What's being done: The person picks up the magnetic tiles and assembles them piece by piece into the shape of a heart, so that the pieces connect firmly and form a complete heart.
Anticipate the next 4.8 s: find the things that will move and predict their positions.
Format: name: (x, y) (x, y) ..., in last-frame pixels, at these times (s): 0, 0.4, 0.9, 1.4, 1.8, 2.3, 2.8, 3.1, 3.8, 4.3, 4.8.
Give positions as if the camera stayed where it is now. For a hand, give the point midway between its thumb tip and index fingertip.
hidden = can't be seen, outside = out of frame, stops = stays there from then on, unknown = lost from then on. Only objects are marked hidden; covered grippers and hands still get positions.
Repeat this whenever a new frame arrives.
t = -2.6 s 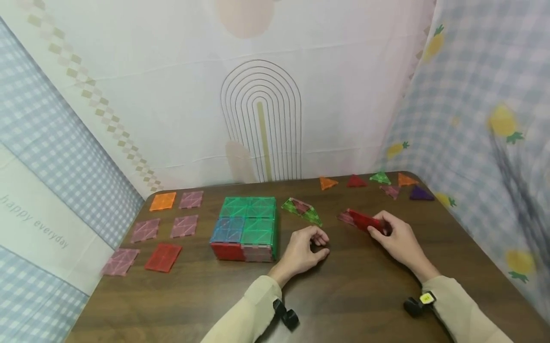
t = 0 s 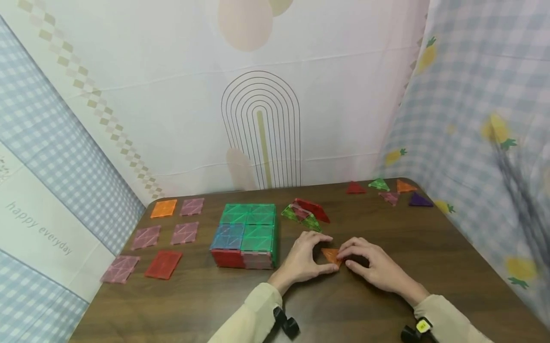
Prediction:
red triangle tile: (355, 189) (355, 189) (355, 189) (360, 204) (369, 228) (364, 246) (341, 252) stops
pink triangle tile: (390, 198) (390, 198) (390, 198) (390, 198) (390, 198) (390, 198) (390, 198) (390, 198) (390, 198) (384, 214) (376, 247)
right hand: (344, 256) (360, 214) (356, 196) (358, 210) (363, 228) (365, 242) (347, 246) (353, 239) (397, 202) (388, 221) (368, 241)

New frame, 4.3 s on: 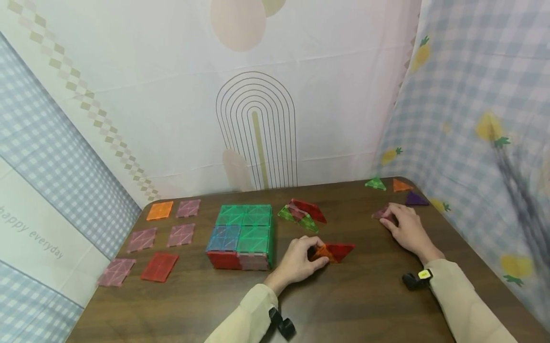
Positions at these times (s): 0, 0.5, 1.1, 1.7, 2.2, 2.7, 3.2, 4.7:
orange triangle tile: (325, 252) (324, 253) (329, 253) (358, 222) (315, 200) (306, 197) stops
red triangle tile: (339, 252) (339, 251) (343, 251) (373, 223) (327, 202) (318, 200) stops
pink triangle tile: (381, 213) (372, 246) (360, 254) (389, 228) (342, 204) (332, 205) stops
green triangle tile: (376, 184) (376, 184) (376, 184) (376, 184) (376, 184) (376, 184) (376, 184) (361, 247)
right hand: (384, 221) (365, 241) (356, 255) (383, 230) (337, 205) (327, 203) (367, 183) (355, 243)

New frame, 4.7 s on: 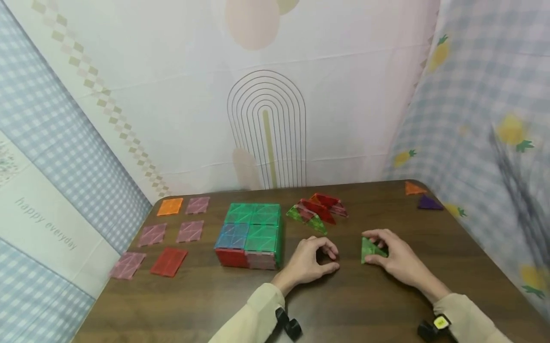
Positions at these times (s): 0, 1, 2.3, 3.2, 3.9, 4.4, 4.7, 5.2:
green triangle tile: (370, 250) (342, 259) stops
purple triangle tile: (429, 204) (429, 204) (369, 246) (357, 257) stops
orange triangle tile: (413, 189) (413, 189) (413, 189) (413, 189) (413, 189) (413, 212) (413, 224) (388, 257)
right hand: (364, 246) (410, 211) (369, 245) (395, 212) (409, 196) (405, 215) (405, 220) (383, 257)

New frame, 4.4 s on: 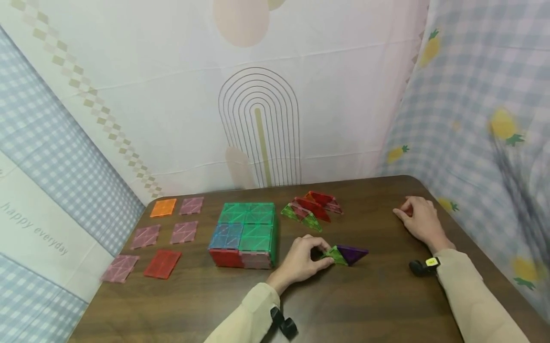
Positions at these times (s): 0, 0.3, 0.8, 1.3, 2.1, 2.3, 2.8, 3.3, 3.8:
green triangle tile: (335, 254) (335, 255) (336, 255) (336, 255) (377, 223) (369, 210) (338, 194) (325, 189) (335, 192)
purple triangle tile: (352, 253) (351, 254) (351, 254) (351, 255) (395, 225) (384, 211) (349, 193) (337, 191) (347, 192)
orange triangle tile: (407, 209) (407, 220) (382, 254) (368, 259) (413, 231) (401, 218) (363, 199) (347, 198) (359, 197)
left hand: (335, 257) (335, 256) (335, 256) (335, 257) (335, 258) (335, 259) (335, 258) (335, 258) (316, 216)
right hand: (399, 211) (399, 216) (377, 254) (363, 261) (403, 231) (394, 218) (362, 197) (349, 195) (361, 196)

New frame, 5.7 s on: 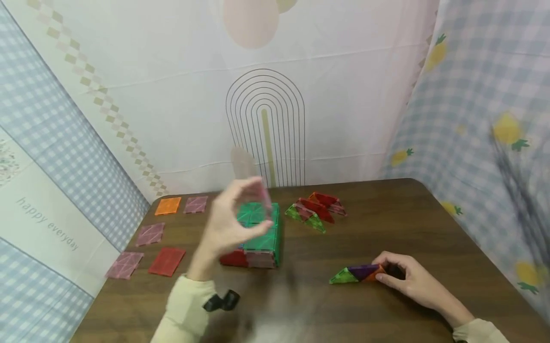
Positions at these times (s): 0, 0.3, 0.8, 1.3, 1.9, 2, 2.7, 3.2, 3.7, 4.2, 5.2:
orange triangle tile: (313, 196) (313, 196) (313, 196) (313, 196) (313, 196) (313, 196) (313, 197) (329, 198) (371, 224) (339, 253) (336, 254)
red triangle tile: (326, 199) (326, 199) (326, 199) (326, 199) (326, 199) (326, 199) (326, 199) (343, 199) (387, 224) (351, 251) (349, 250)
pink triangle tile: (337, 208) (337, 208) (337, 208) (337, 208) (337, 208) (337, 208) (338, 208) (356, 205) (401, 229) (366, 252) (364, 252)
pink square tile: (265, 197) (321, 243) (329, 266) stops
left hand: (269, 204) (324, 244) (333, 266) (333, 267) (334, 266) (333, 265) (335, 266) (335, 267) (335, 267) (335, 267) (246, 210)
right hand: (376, 272) (375, 278) (371, 282) (382, 232) (355, 206) (350, 207) (344, 208) (356, 206) (403, 229) (370, 252) (367, 251)

